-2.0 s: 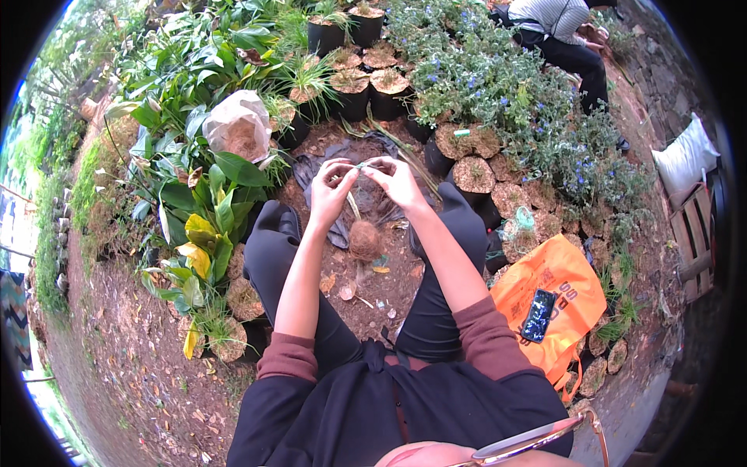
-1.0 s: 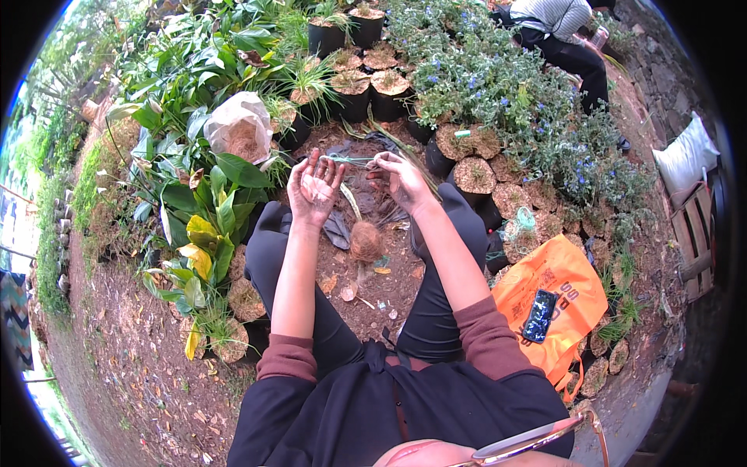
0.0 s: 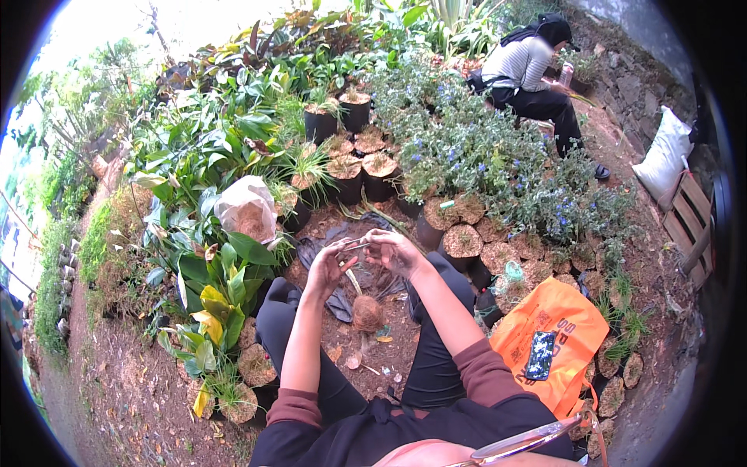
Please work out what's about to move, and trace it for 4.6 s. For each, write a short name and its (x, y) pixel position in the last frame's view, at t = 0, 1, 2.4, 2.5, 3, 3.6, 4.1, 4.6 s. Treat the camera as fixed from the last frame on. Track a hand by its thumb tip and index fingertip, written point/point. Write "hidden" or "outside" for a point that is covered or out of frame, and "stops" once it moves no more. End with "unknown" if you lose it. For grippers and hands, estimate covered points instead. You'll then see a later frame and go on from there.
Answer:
small tangle of green thread: (356, 245) (398, 257) (367, 248) (364, 254) (364, 246) (364, 252) (362, 257) (361, 261)
left hand: (336, 244)/(347, 241) (383, 268)/(385, 257) (362, 251)/(359, 248) (358, 253)/(355, 250) (357, 251)/(355, 249) (355, 254)/(352, 251) (355, 257)/(351, 254) (357, 266)/(354, 262)
right hand: (376, 235)/(372, 238) (406, 250)/(403, 250) (372, 254)/(377, 250) (370, 256)/(375, 251) (376, 251)/(378, 243) (375, 254)/(380, 248) (370, 258)/(375, 254) (369, 265)/(371, 258)

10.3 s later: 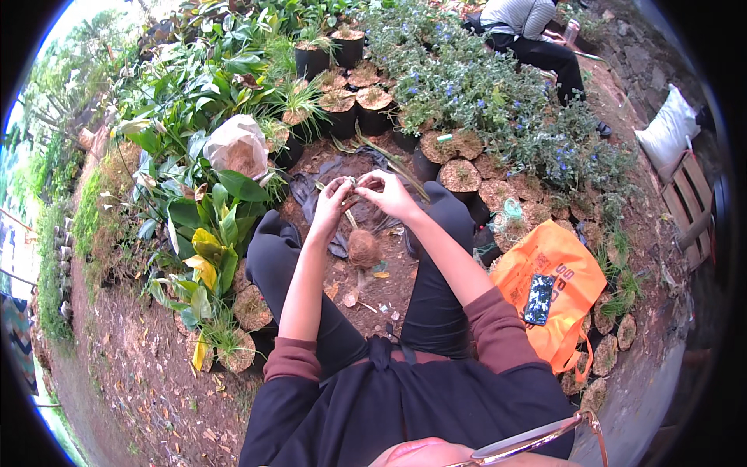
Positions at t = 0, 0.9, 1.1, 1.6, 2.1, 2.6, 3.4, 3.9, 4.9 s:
small tangle of green thread: (354, 184) (415, 140) (459, 139) (527, 210) hidden hidden hidden hidden hidden
spool of green thread: (445, 138) (445, 138) (445, 138) (445, 138) (445, 138) (445, 138) (443, 141) (447, 135) (352, 153)
left hand: (344, 181)/(348, 180) (368, 116)/(368, 116) (361, 105)/(362, 102) (365, 138)/(366, 138) (356, 178)/(355, 175) (361, 175)/(358, 172) (339, 154)/(334, 152) (325, 184)/(320, 183) (349, 162)/(343, 146)
right hand: (358, 188)/(359, 184) (431, 120)/(428, 120) (468, 137)/(465, 139) (512, 208)/(514, 207) (469, 285)/(471, 283) (494, 254)/(493, 232) (445, 146)/(454, 146) (451, 130)/(453, 134) (365, 157)/(360, 145)

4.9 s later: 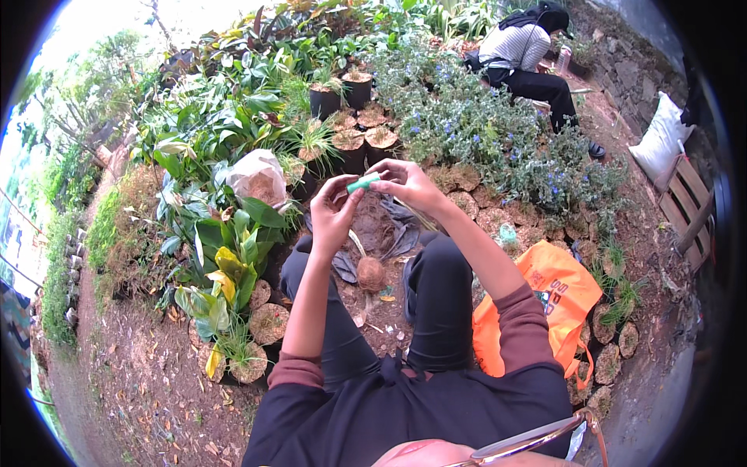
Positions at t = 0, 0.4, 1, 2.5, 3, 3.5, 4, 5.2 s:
spool of green thread: (363, 182) (353, 190) (346, 183) (350, 195) (345, 198) (342, 209) (316, 221) (295, 214)
left hand: (360, 189)/(355, 177) (343, 186)/(337, 181) (352, 191)/(338, 176) (360, 208)/(341, 185) (355, 210)/(338, 192) (349, 222)/(335, 201) (320, 235)/(311, 208) (301, 232)/(288, 201)
right hand: (373, 185)/(369, 176) (357, 182)/(358, 180) (352, 191)/(350, 188) (357, 196)/(357, 197) (367, 177)/(363, 179) (415, 146)/(413, 149) (554, 111)/(552, 108) (454, 132)/(447, 122)

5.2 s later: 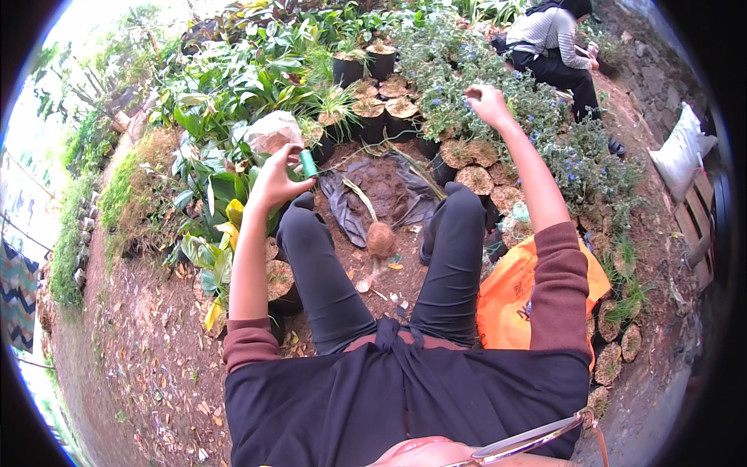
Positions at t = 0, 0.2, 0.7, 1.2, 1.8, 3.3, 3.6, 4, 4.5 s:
spool of green thread: (308, 163) (334, 153) (386, 149) (353, 168) (382, 166) (367, 175) (371, 181) (373, 177) (380, 181)
left hand: (312, 180)/(302, 150) (337, 172)/(329, 138) (386, 172)/(380, 131) (355, 186)/(350, 152) (385, 187)/(380, 148) (374, 175)/(375, 182) (378, 182)/(379, 191) (380, 179)/(378, 186) (385, 185)/(379, 187)
right hand: (471, 100)/(465, 91) (464, 97)/(454, 80) (386, 161)/(377, 164) (437, 117)/(442, 106) (378, 173)/(372, 171) (381, 177)/(386, 180) (385, 184)/(389, 188) (385, 183)/(391, 190) (390, 188)/(396, 193)

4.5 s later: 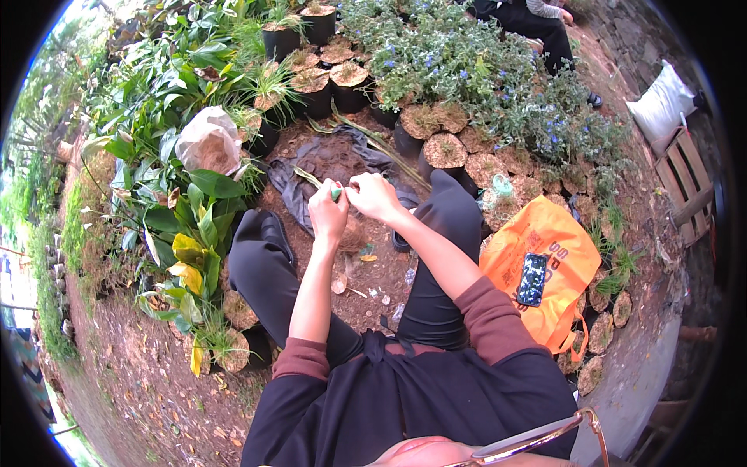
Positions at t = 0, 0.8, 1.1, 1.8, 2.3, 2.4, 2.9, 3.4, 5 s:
spool of green thread: (335, 194) (309, 193) (362, 149) (423, 114) (425, 98) stops
left hand: (342, 187)/(336, 190) (317, 183)/(314, 190) (359, 151)/(359, 150) (418, 119)/(414, 118) (367, 132)/(369, 126) (347, 136)/(350, 130) (328, 184)/(335, 179) (333, 192)/(333, 190) (355, 227)/(334, 252)
right hand: (349, 190)/(357, 193) (352, 195)/(360, 191) (357, 204)/(358, 204) (392, 209)/(394, 204) (369, 194)/(373, 183) (354, 176)/(362, 170) (356, 141)/(326, 161) (338, 180)/(339, 179) (377, 187)/(379, 184)

